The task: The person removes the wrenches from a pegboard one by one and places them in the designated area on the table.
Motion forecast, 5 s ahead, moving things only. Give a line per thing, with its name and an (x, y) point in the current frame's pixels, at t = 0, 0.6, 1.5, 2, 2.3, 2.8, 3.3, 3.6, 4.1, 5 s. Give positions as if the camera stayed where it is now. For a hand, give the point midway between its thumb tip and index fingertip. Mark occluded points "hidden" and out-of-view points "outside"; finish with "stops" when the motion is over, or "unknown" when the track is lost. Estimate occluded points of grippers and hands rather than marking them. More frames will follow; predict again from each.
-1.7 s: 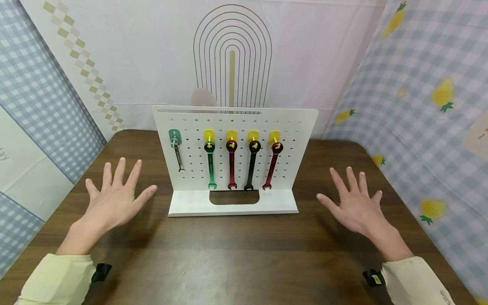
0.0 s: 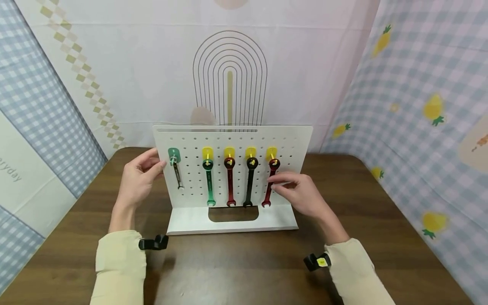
red combination wrench: (271, 183) (270, 184) (276, 193) (281, 190) (298, 185) (317, 182) (321, 184) (325, 185) (331, 188) (342, 192)
left hand: (167, 155) (162, 151) stops
right hand: (272, 184) (271, 183) (276, 185) (281, 181) (297, 175) (316, 172) (319, 174) (320, 176) (325, 179) (335, 182)

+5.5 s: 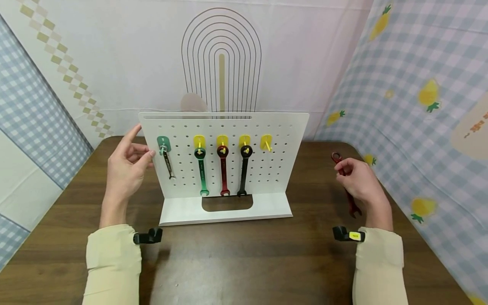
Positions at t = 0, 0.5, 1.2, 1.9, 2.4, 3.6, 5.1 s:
red combination wrench: (345, 184) (350, 188) (357, 191) (360, 194) (358, 197) (354, 200) (356, 202)
right hand: (338, 173) (343, 176) (350, 181) (356, 184) (355, 187) (352, 190) (352, 192)

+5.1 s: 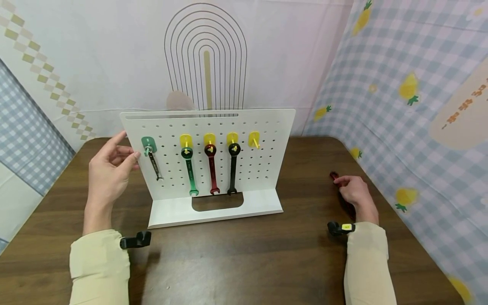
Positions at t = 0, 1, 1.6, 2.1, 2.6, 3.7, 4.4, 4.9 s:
black combination wrench: (233, 169) (233, 169) (233, 169) (233, 169) (233, 169) (233, 170) (236, 180) (237, 184)
left hand: (134, 143) (139, 147) stops
right hand: (340, 185) (306, 159) (277, 166) (263, 170) (252, 171) (234, 177) (236, 179) (237, 180)

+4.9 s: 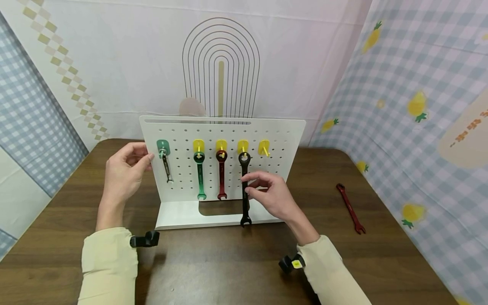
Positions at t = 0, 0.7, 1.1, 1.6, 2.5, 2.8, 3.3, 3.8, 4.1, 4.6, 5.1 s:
black combination wrench: (245, 189) (246, 190) (250, 188) (261, 193) (296, 187) (303, 185) (312, 186) (317, 186) (320, 186) (326, 187) (328, 188)
right hand: (246, 185) (248, 184) (252, 182) (261, 184) (295, 177) (302, 176) (311, 176) (316, 177) (319, 177) (324, 178) (326, 179)

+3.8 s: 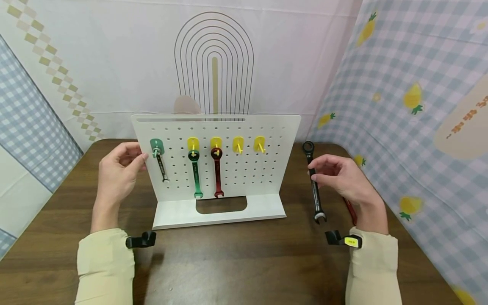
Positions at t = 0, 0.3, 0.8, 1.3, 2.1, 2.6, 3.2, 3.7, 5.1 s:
black combination wrench: (314, 182) (317, 182) (322, 182) (325, 183) (331, 187) (335, 192) (336, 196) (336, 198) (337, 203)
right hand: (313, 173) (316, 173) (321, 173) (323, 174) (329, 177) (332, 181) (333, 186) (334, 188) (334, 192)

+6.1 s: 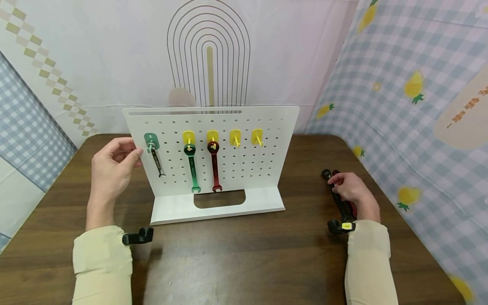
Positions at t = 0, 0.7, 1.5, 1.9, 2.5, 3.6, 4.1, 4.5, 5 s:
right hand: (333, 186) (330, 172) (304, 163) (291, 164) (270, 169) (227, 180) (221, 181) stops

